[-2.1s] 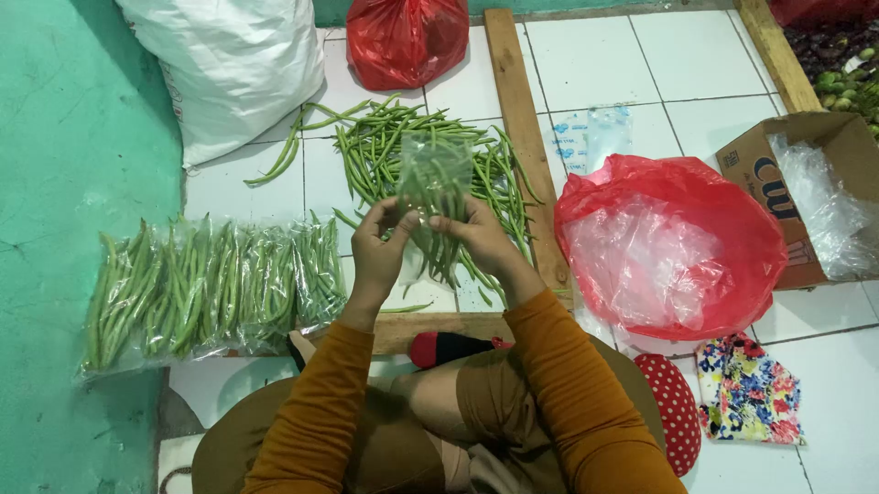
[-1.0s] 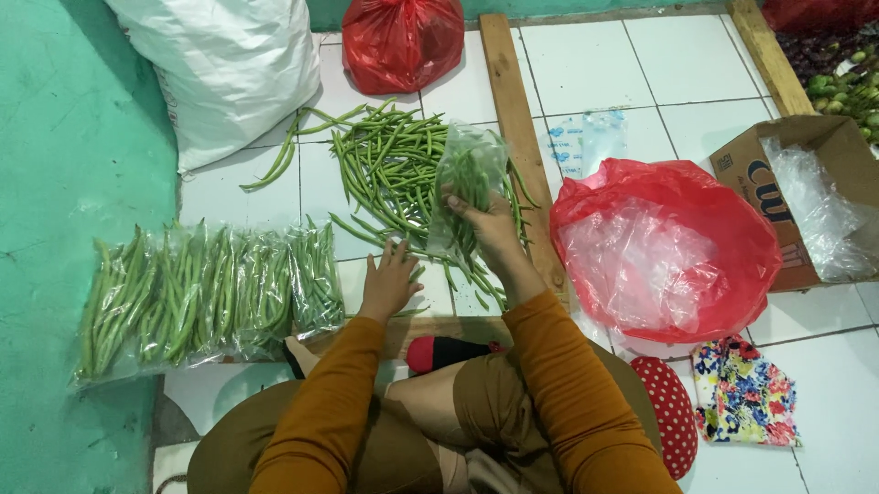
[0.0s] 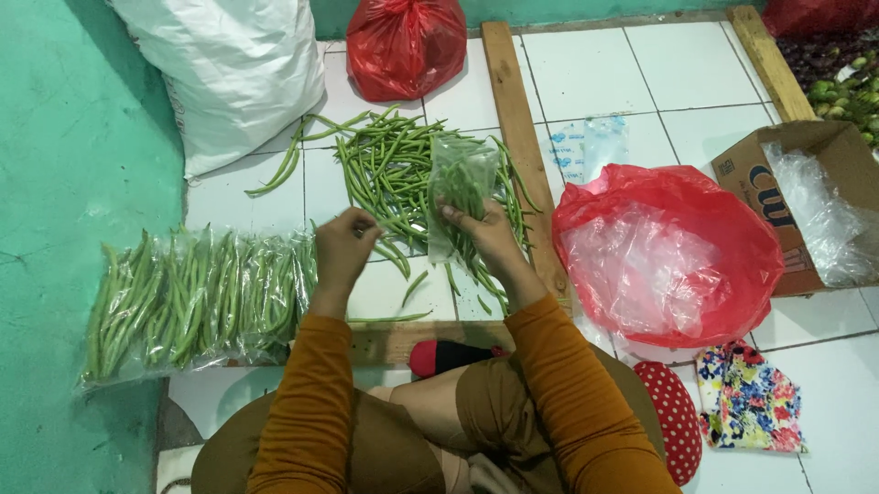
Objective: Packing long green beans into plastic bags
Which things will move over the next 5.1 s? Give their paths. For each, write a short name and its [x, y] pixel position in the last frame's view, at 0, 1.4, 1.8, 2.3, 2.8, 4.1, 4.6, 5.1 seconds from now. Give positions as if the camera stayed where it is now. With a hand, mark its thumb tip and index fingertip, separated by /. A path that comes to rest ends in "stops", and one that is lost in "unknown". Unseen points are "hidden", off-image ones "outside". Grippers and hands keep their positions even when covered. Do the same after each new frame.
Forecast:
clear plastic bag of green beans: [459, 196] [411, 238] [406, 237] [408, 241] [419, 239] [420, 221] [425, 213] [426, 212]
long green bean: [374, 240] [329, 208] [366, 217] [380, 228] hidden hidden hidden hidden
left hand: [382, 231]/[375, 225] [318, 201]/[273, 193] [356, 207]/[312, 190] [356, 205]/[375, 202] [403, 215]/[406, 188] [414, 219]/[411, 223] [416, 215]/[410, 209] [419, 221]/[410, 212]
right hand: [436, 207]/[439, 201] [406, 261]/[398, 250] [405, 250]/[400, 258] [415, 236]/[395, 228] [425, 223]/[401, 227] [420, 225]/[421, 202] [426, 219]/[430, 196] [439, 207]/[437, 195]

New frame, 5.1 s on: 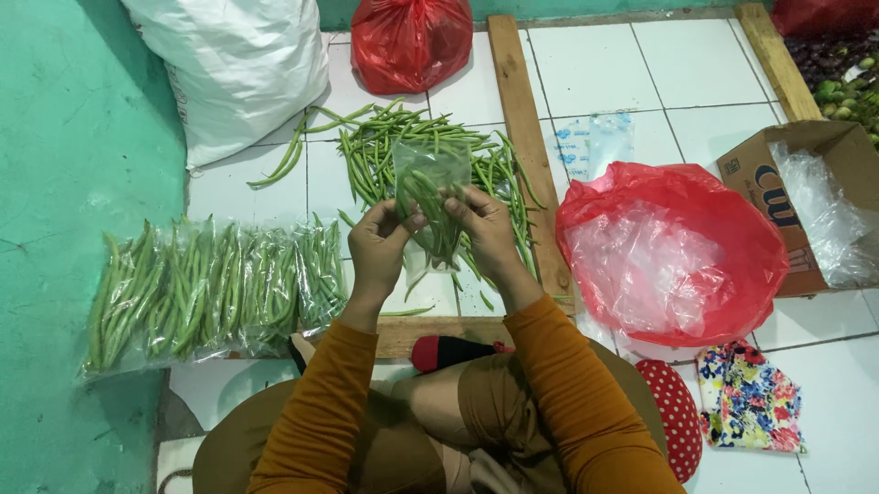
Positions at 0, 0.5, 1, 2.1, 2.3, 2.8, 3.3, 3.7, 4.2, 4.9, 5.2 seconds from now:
clear plastic bag of green beans: [431, 204] [438, 207] [444, 211] [441, 209] [441, 208] [419, 231] [419, 237] stops
long green bean: [350, 222] [350, 222] [350, 222] [374, 255] [383, 262] [330, 187] [301, 189] [301, 192] [355, 200] [389, 205] hidden
left hand: [424, 214]/[415, 205] [422, 211]/[419, 207] [421, 210]/[413, 202] [390, 272]/[398, 271] [402, 269]/[405, 272] [319, 187]/[312, 186] [260, 187]/[250, 184] [256, 189]/[245, 186] [332, 191]/[318, 183] [396, 205]/[386, 185] [394, 198]/[378, 169]
right hand: [444, 200]/[442, 188] [433, 212]/[433, 206] [418, 235]/[419, 218] [430, 232]/[427, 214] [429, 232]/[426, 215] [423, 259]/[415, 247] [427, 261]/[415, 253] [427, 260]/[413, 252] [419, 243]/[407, 239] [434, 235]/[416, 236] [431, 229]/[410, 229]

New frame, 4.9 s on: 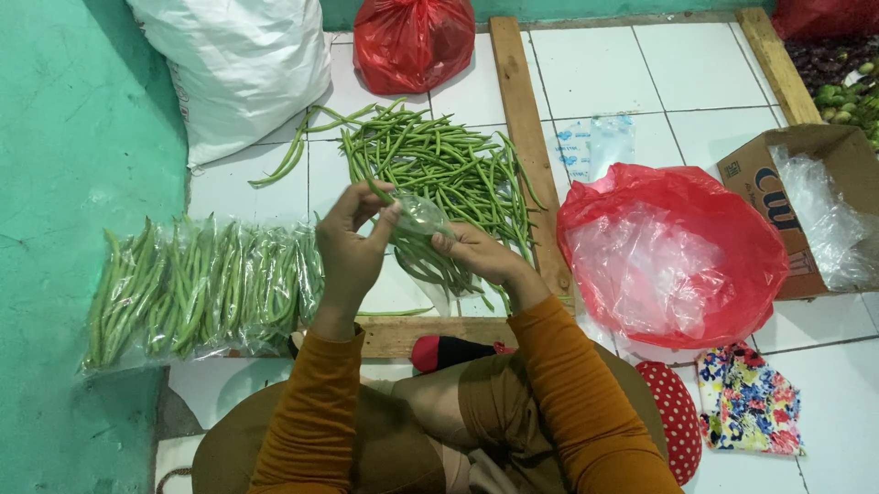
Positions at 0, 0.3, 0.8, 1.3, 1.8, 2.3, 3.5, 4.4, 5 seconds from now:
clear plastic bag of green beans: [427, 240] [428, 239] [430, 241] [433, 221] [436, 205] [426, 202] [458, 197] [469, 195] [454, 205]
left hand: [401, 206]/[391, 186] [400, 199]/[384, 169] [395, 198]/[376, 167] [409, 203]/[400, 163] [452, 232]/[437, 224] [439, 223]/[427, 218] [433, 214]/[432, 210] [399, 273]/[415, 251] [401, 268]/[411, 262]
right hand: [438, 236]/[419, 237] [435, 231]/[414, 230] [433, 234]/[418, 240] [443, 218]/[427, 223] [440, 205]/[442, 193] [441, 211]/[444, 198] [442, 199]/[445, 195] [448, 195]/[452, 190] [434, 209]/[437, 212]

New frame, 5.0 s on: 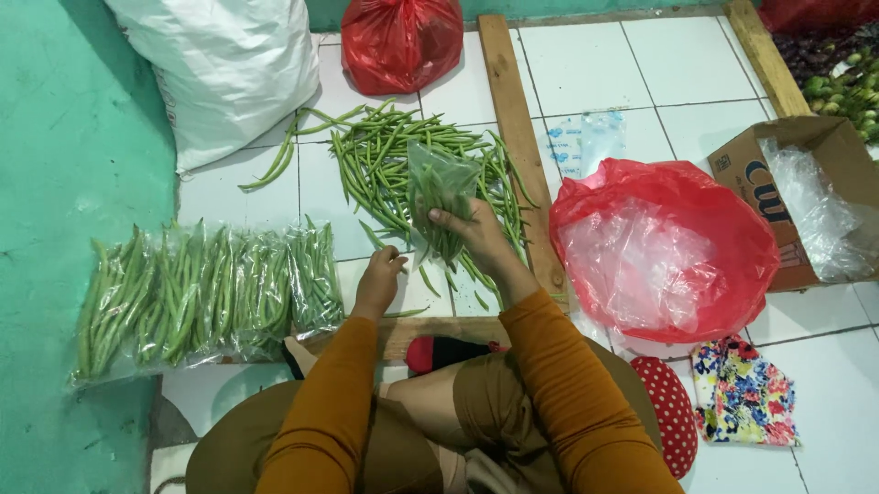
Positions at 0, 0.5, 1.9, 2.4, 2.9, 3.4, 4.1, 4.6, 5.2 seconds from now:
clear plastic bag of green beans: [441, 203] [425, 221] [410, 233] [420, 243] [426, 249] [426, 253] [428, 201] [326, 265] [302, 280]
long green bean: [383, 250] [331, 185] [372, 207] [400, 221] hidden hidden hidden hidden hidden
left hand: [393, 268]/[403, 262] [318, 188]/[316, 184] [344, 191]/[333, 169] [400, 210]/[391, 186] [404, 207]/[395, 223] [411, 215]/[405, 230] [440, 252]/[427, 236] [320, 288]/[304, 277] [291, 298]/[275, 263]
right hand: [421, 208]/[424, 211] [418, 238]/[413, 224] [415, 233]/[400, 227] [420, 234]/[409, 247] [420, 232]/[408, 245] [417, 229]/[412, 246] [424, 222]/[428, 215] [339, 270]/[342, 262] [296, 291]/[298, 248]

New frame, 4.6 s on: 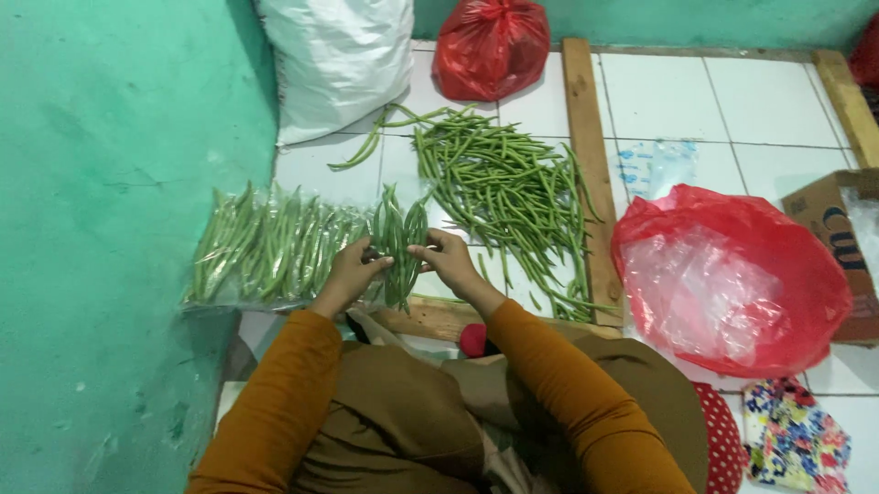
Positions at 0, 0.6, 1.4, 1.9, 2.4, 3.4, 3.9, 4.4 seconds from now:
clear plastic bag of green beans: [400, 244] [371, 255] stops
small clear plastic bag: hidden hidden hidden hidden hidden [671, 318] [611, 261] [484, 234]
left hand: [398, 261]/[383, 250] [365, 268]/[356, 236] [365, 263]/[358, 239] [477, 282]/[480, 257] [626, 304]/[636, 280] [669, 311]/[658, 287] [605, 237]/[587, 238] [485, 242]/[480, 233]
right hand: [413, 249]/[415, 243] [370, 263]/[379, 224] [384, 277]/[388, 251] [588, 260]/[603, 249] [652, 304]/[667, 283] [702, 309]/[710, 308] [624, 269]/[623, 257] [492, 233]/[488, 220]

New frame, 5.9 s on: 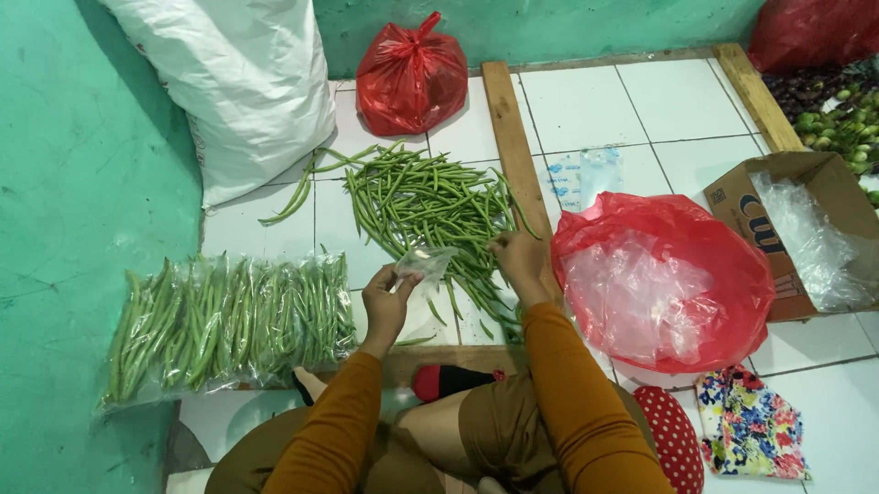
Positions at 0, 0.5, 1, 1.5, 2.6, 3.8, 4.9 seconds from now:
small clear plastic bag: [423, 269] [415, 268] [408, 269] [427, 277] [421, 272] [415, 265] [408, 258]
long green bean: [478, 244] [464, 211] [464, 240] [461, 260] [437, 262] hidden hidden
long green bean: hidden hidden hidden hidden hidden [483, 270] [505, 208]
right hand: [490, 244]/[498, 241] [517, 207]/[522, 199] [509, 224]/[512, 217] [477, 250]/[479, 241] [446, 250]/[445, 248] [479, 287]/[477, 273] [564, 184]/[559, 186]

